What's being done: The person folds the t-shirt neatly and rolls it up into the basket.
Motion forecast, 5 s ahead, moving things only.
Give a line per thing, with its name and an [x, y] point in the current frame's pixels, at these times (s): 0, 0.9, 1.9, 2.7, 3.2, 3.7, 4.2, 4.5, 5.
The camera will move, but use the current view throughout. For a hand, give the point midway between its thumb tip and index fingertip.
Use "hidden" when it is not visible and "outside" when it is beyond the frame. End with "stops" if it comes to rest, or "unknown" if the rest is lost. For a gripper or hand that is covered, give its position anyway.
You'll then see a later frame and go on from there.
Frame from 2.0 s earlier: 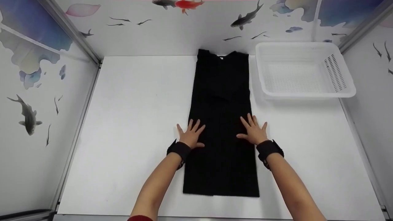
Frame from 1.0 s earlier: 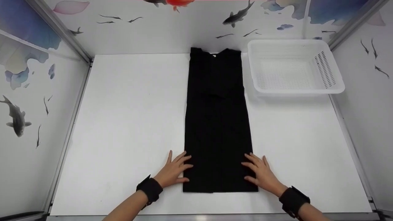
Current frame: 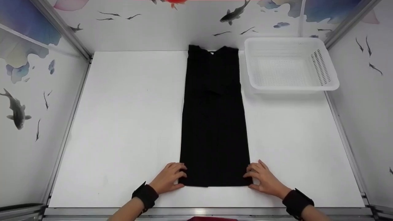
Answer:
black t-shirt: [215, 118] [215, 115] [215, 103] [214, 102] [214, 103] [213, 116] [213, 106] stops
left hand: [189, 181] [189, 167] [188, 131] [190, 151] [186, 150] [184, 165] [185, 132] [186, 124] [186, 124]
right hand: [249, 182] [249, 167] [246, 130] [244, 152] [246, 152] [251, 167] [250, 131] [246, 124] [246, 123]

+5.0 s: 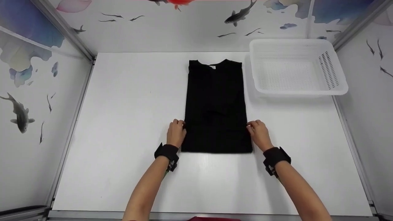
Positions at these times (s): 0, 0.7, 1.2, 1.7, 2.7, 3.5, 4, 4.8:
black t-shirt: [216, 108] [216, 108] [217, 120] [217, 118] [216, 114] [216, 114] [216, 127] [216, 122]
left hand: [189, 128] [191, 148] [189, 160] [188, 149] [191, 121] [189, 141] [187, 146] [189, 121]
right hand: [250, 127] [249, 148] [252, 161] [255, 151] [248, 123] [249, 144] [254, 149] [248, 122]

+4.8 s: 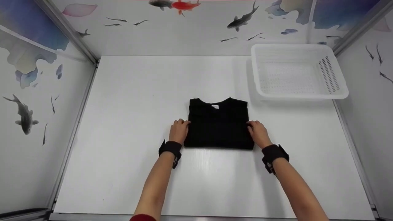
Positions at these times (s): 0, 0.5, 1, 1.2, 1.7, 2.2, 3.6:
black t-shirt: [219, 125] [218, 125] [218, 127] [219, 139] [219, 133] [219, 130] [220, 129]
left hand: [192, 124] [193, 143] [193, 144] [192, 151] [194, 122] [193, 116] [195, 123]
right hand: [250, 125] [250, 145] [249, 146] [254, 152] [252, 124] [249, 118] [248, 127]

